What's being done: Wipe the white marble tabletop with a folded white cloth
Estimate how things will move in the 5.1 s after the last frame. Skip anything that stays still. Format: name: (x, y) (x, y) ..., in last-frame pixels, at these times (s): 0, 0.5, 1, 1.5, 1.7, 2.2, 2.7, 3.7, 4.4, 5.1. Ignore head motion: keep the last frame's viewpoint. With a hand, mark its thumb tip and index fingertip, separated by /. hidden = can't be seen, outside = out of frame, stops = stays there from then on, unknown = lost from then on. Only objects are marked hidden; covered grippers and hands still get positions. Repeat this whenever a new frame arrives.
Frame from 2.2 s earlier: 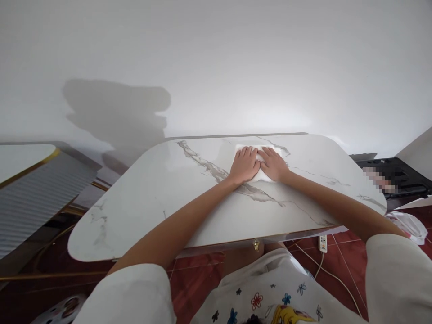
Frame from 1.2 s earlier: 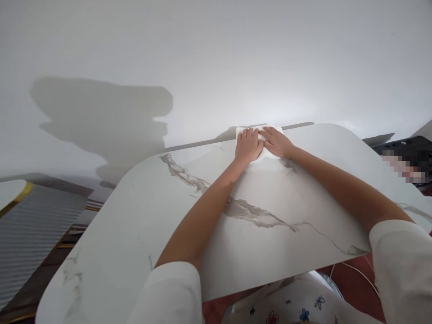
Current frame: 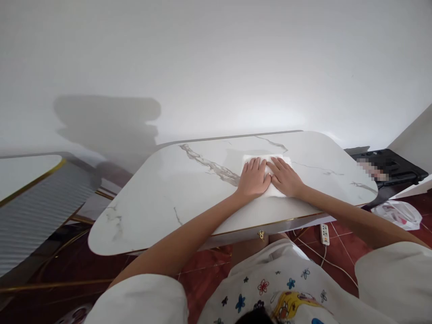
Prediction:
folded white cloth: (269, 175) (270, 193) (283, 186) (272, 155) (271, 149) (267, 140) (276, 139) (284, 178) (301, 193) (286, 150)
left hand: (266, 173)/(266, 161) (269, 192)/(269, 176) (280, 183)/(282, 170) (272, 154)/(272, 147) (269, 147)/(270, 142) (266, 138)/(267, 134) (275, 136)/(276, 132) (283, 177)/(281, 163) (301, 192)/(297, 175) (284, 148)/(284, 143)
right hand: (270, 175)/(266, 163) (274, 194)/(268, 178) (284, 185)/(278, 171) (275, 155)/(270, 146) (272, 148)/(268, 140) (268, 139)/(264, 133) (277, 137)/(274, 131) (286, 178)/(280, 165) (304, 193)/(294, 176) (287, 149)/(280, 141)

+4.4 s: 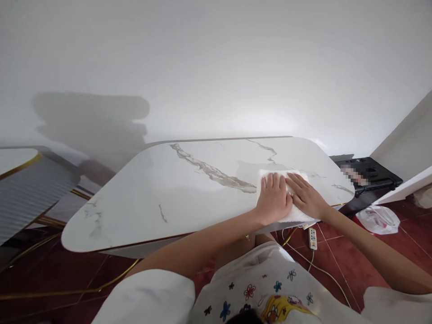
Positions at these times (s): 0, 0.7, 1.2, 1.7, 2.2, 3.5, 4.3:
folded white cloth: (287, 194) (275, 154) (268, 143) (276, 143) (280, 157) (297, 187) (285, 147)
left hand: (286, 193)/(284, 177) (274, 152)/(273, 147) (267, 141)/(267, 138) (276, 142)/(275, 137) (281, 155)/(279, 147) (298, 184)/(293, 170) (283, 143)/(283, 140)
right hand: (289, 195)/(281, 179) (276, 153)/(271, 146) (269, 142)/(265, 137) (277, 142)/(274, 138) (282, 155)/(278, 148) (300, 184)/(292, 170) (287, 145)/(282, 139)

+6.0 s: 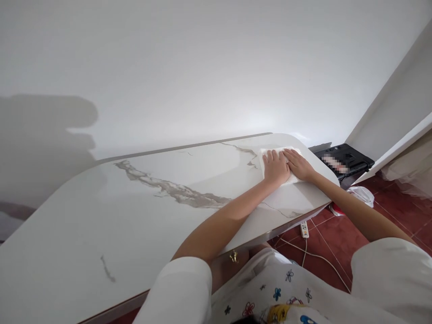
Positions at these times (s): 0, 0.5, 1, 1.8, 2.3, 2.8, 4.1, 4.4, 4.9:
folded white cloth: (283, 166) (293, 188) (305, 187) (280, 148) (273, 140) (280, 141) (311, 184) (314, 171) (301, 150)
left hand: (285, 162)/(280, 152) (293, 182)/(287, 168) (306, 184)/(299, 168) (282, 145)/(278, 139) (275, 137)/(272, 132) (281, 138)/(277, 133) (315, 182)/(307, 167) (319, 169)/(311, 157) (303, 147)/(300, 140)
right hand: (286, 161)/(279, 152) (295, 180)/(285, 167) (307, 181)/(297, 168) (283, 144)/(277, 138) (276, 137)/(270, 132) (281, 138)/(276, 133) (314, 179)/(304, 167) (318, 167)/(309, 158) (304, 147)/(297, 141)

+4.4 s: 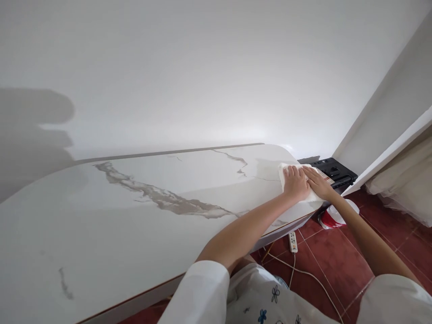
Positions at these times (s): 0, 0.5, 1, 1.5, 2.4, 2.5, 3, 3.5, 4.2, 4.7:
folded white cloth: (302, 182) (291, 162) (277, 154) (237, 154) (83, 181) (70, 186) outside outside (77, 220) (92, 184)
left hand: (306, 180)/(300, 169) (293, 159)/(290, 152) (278, 151)/(278, 145) (234, 152)/(236, 145) (65, 177)/(87, 166) (51, 182)/(75, 170) outside outside (64, 218)/(81, 197) (85, 182)/(99, 169)
right hand: (306, 178)/(298, 169) (294, 159)/(288, 153) (281, 151)/(276, 145) (239, 151)/(237, 145) (70, 178)/(88, 163) (56, 185)/(76, 167) outside outside (67, 219)/(83, 196) (90, 180)/(98, 167)

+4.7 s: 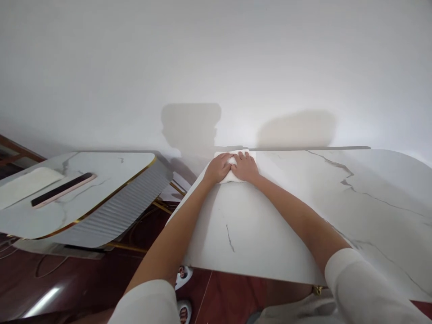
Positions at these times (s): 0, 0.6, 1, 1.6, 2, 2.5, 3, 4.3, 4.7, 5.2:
folded white cloth: (232, 166) (252, 160) (248, 176) (227, 219) (241, 230) (255, 185) (256, 159) (264, 200) (265, 232) (287, 201)
left hand: (230, 164)/(235, 156) (247, 158)/(253, 150) (243, 173)/(249, 164) (222, 217)/(229, 198) (235, 228)/(242, 205) (252, 182)/(256, 171) (254, 157)/(257, 149) (259, 198)/(264, 182) (261, 229)/(268, 204) (283, 199)/(285, 184)
right hand: (233, 163)/(235, 155) (251, 158)/(253, 150) (246, 175)/(250, 163) (225, 220)/(231, 198) (241, 231)/(243, 206) (256, 184)/(257, 171) (257, 157)/(257, 149) (264, 200)/(265, 183) (266, 235)/(266, 208) (289, 202)/(286, 184)

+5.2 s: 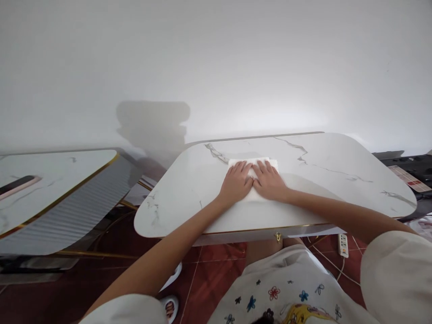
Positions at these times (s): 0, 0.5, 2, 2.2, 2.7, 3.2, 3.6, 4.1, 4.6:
folded white cloth: (253, 179) (249, 150) (261, 164) (259, 176) (267, 201) (273, 173) (268, 150) (265, 141) (277, 141)
left hand: (249, 177)/(252, 165) (246, 149)/(250, 142) (258, 162)/(260, 152) (256, 173)/(259, 162) (263, 199)/(264, 182) (270, 171)/(271, 161) (265, 148)/(268, 142) (263, 138)/(265, 134) (275, 138)/(276, 134)
right hand: (254, 179)/(252, 166) (251, 150)/(249, 141) (263, 163)/(262, 152) (262, 175)/(261, 162) (269, 200)/(265, 183) (275, 173)/(271, 161) (270, 149)/(267, 141) (268, 139)/(263, 134) (280, 138)/(275, 133)

